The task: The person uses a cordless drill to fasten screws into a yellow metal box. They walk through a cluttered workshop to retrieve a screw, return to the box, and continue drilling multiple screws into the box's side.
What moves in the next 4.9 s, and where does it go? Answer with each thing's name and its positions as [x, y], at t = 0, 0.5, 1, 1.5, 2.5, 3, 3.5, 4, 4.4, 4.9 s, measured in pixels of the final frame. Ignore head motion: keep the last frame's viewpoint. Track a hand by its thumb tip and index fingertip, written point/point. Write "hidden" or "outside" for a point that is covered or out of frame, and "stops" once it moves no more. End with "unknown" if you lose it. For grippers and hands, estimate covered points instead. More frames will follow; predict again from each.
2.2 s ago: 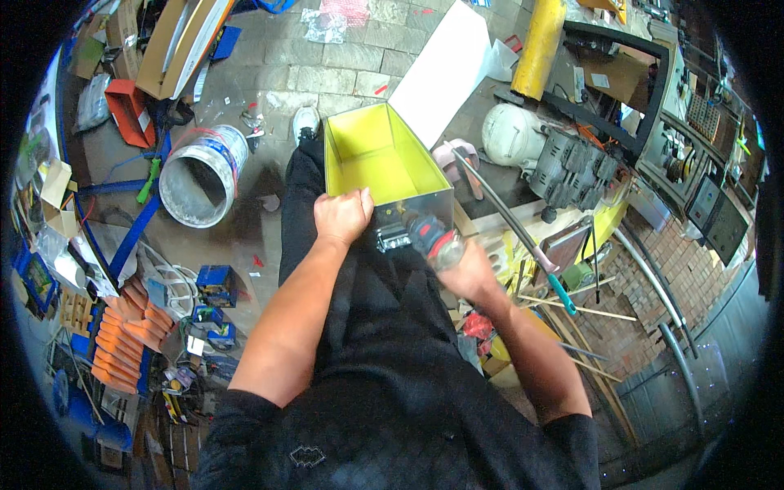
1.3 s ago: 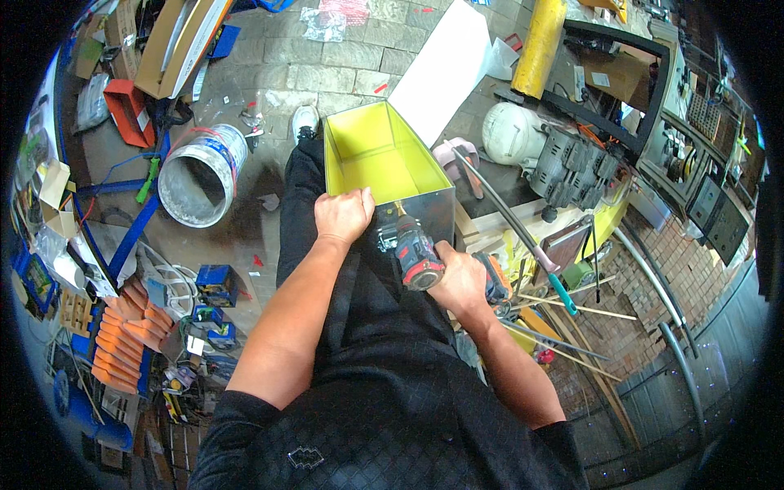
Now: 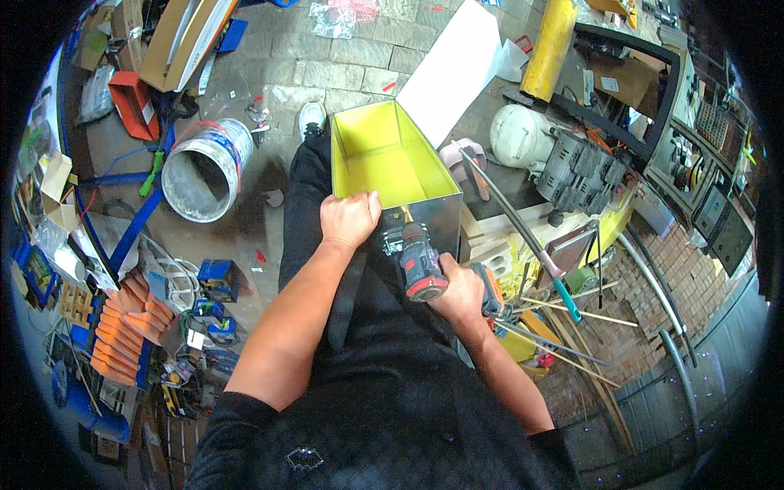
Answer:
cordless drill: [423, 265] [433, 279] [430, 282] [427, 271] [422, 265] [423, 266] [427, 262] [418, 260] [409, 253] [411, 251]
left hand: [372, 194]/[362, 209] [370, 193]/[361, 208] [372, 195]/[362, 209] [373, 195]/[361, 211] [375, 196]/[362, 211] [373, 195]/[362, 211] [373, 194]/[363, 209] [367, 194]/[358, 208] [361, 186]/[351, 199] [390, 215]/[380, 231]
right hand: [419, 279]/[440, 268] [437, 288]/[450, 274] [428, 293]/[445, 285] [425, 283]/[441, 274] [418, 279]/[438, 272] [423, 276]/[442, 270] [415, 277]/[429, 265] [416, 276]/[430, 263] [413, 267]/[425, 256] [410, 265]/[424, 260]

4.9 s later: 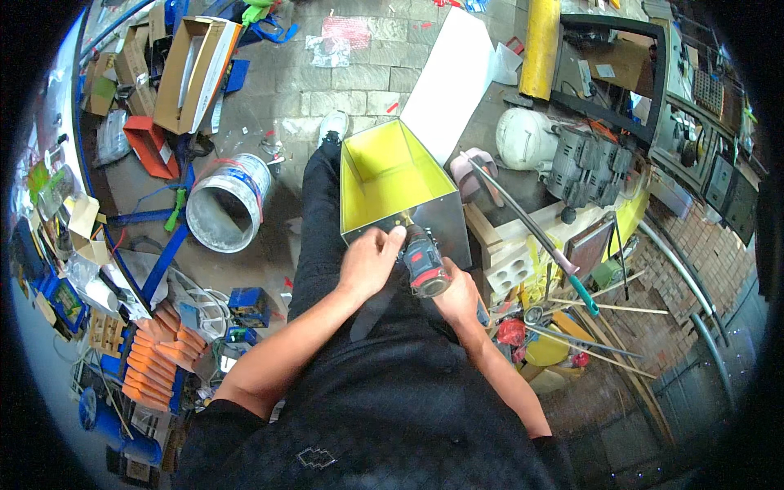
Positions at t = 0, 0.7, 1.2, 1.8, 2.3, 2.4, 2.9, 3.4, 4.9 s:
cordless drill: [424, 263] [428, 277] [425, 282] [432, 277] [466, 284] [482, 276] [492, 308] [477, 301] [436, 273]
metal box with yellow interior: [399, 194] [399, 201] [399, 201] [406, 200] [412, 200] [421, 199] [439, 220] [439, 220] [410, 197]
left hand: [400, 231]/[393, 247] [428, 244]/[434, 258] [414, 244]/[431, 261] [392, 227]/[411, 248] [381, 216]/[414, 247] [405, 201]/[446, 231] [509, 239]/[506, 260] [477, 274]/[466, 270] [403, 250]/[378, 238]
right hand: [424, 276]/[438, 271] [427, 284]/[438, 275] [426, 288]/[438, 276] [452, 282]/[455, 273] [477, 290]/[484, 273] [477, 288]/[489, 267] [462, 305]/[476, 282] [452, 303]/[460, 293] [432, 286]/[446, 276]

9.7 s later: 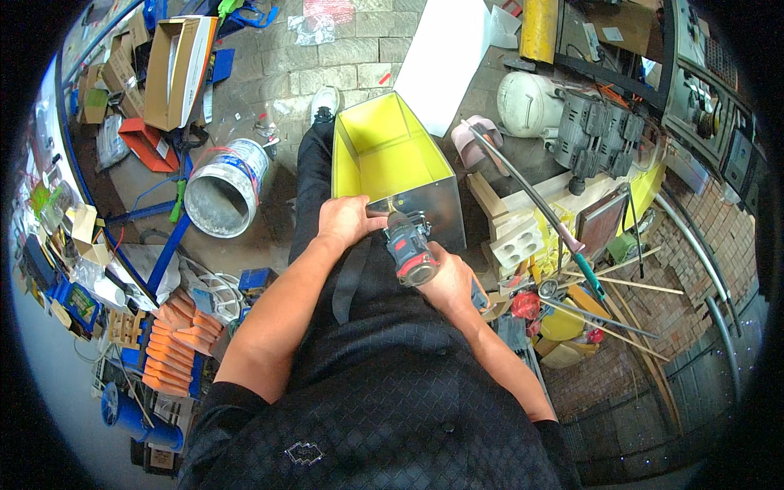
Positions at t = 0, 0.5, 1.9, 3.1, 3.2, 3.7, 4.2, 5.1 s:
cordless drill: [410, 251] [410, 250] [409, 249] [407, 249] [409, 250] [500, 238] [546, 222] [483, 302]
metal box with yellow interior: [396, 170] [395, 171] [394, 171] [394, 170] [395, 170] [396, 168] [399, 193] [399, 193]
left hand: [387, 222]/[368, 211] [387, 222]/[367, 212] [386, 221]/[367, 210] [388, 221]/[369, 211] [389, 221]/[368, 211] [383, 218]/[353, 205] [327, 225]/[308, 213] [279, 293]/[282, 303]
right hand: [406, 268]/[427, 257] [409, 264]/[425, 257] [406, 263]/[424, 254] [408, 264]/[425, 254] [411, 266]/[426, 253] [479, 247]/[491, 235] [526, 222]/[534, 211] [458, 302]/[470, 292]

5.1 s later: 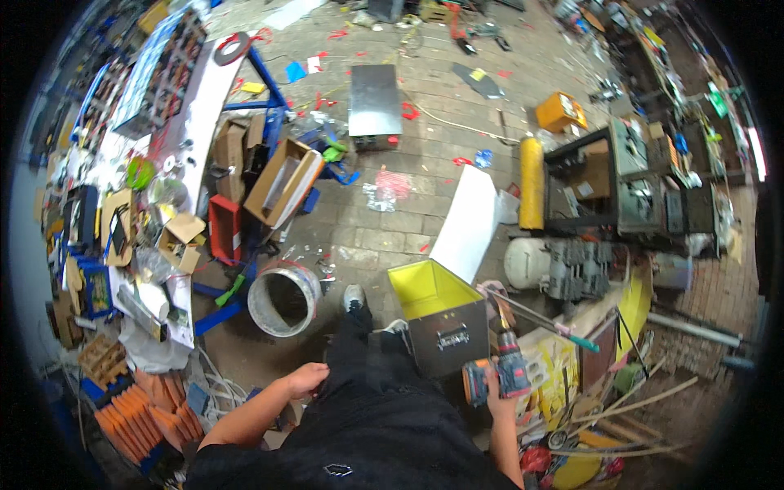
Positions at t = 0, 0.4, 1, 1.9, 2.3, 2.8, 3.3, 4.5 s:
cordless drill: [506, 367] [504, 365] [447, 374] [430, 352] [435, 347] [445, 348] [447, 344] [456, 353]
left hand: [330, 373]/[331, 381] [298, 355]/[301, 362] [279, 232]/[277, 239] [358, 251]/[352, 252] [374, 297]/[369, 283] [412, 342]/[400, 322] [412, 341]/[398, 324] [421, 338]/[409, 324]
right hand: [487, 371]/[495, 363] [488, 362]/[492, 356] [428, 368]/[438, 374] [417, 348]/[421, 353] [424, 345]/[429, 350] [434, 347]/[436, 354] [441, 351]/[446, 350] [461, 363]/[464, 356]

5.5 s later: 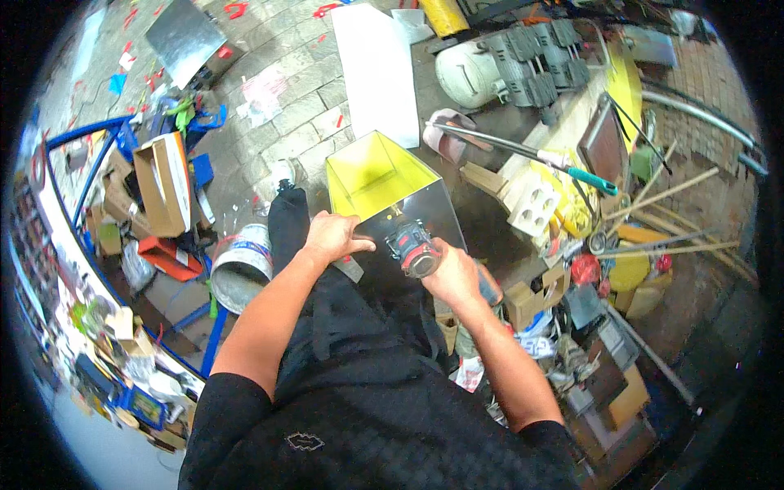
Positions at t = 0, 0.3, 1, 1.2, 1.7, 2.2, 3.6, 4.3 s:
cordless drill: [416, 250] [433, 248] [440, 248] [443, 241] [447, 249] [456, 255] [432, 248] [431, 243]
left hand: [373, 247]/[352, 232] [383, 247]/[364, 235] [386, 249]/[367, 236] [385, 244]/[366, 229] [383, 246]/[367, 229] [383, 239]/[367, 217] [392, 243]/[370, 219] [392, 243]/[369, 221]
right hand: [423, 261]/[432, 248] [456, 236]/[458, 234] [456, 257]/[454, 242] [465, 239]/[458, 226] [457, 258]/[457, 238] [463, 262]/[468, 247] [438, 259]/[449, 241] [434, 259]/[444, 241]

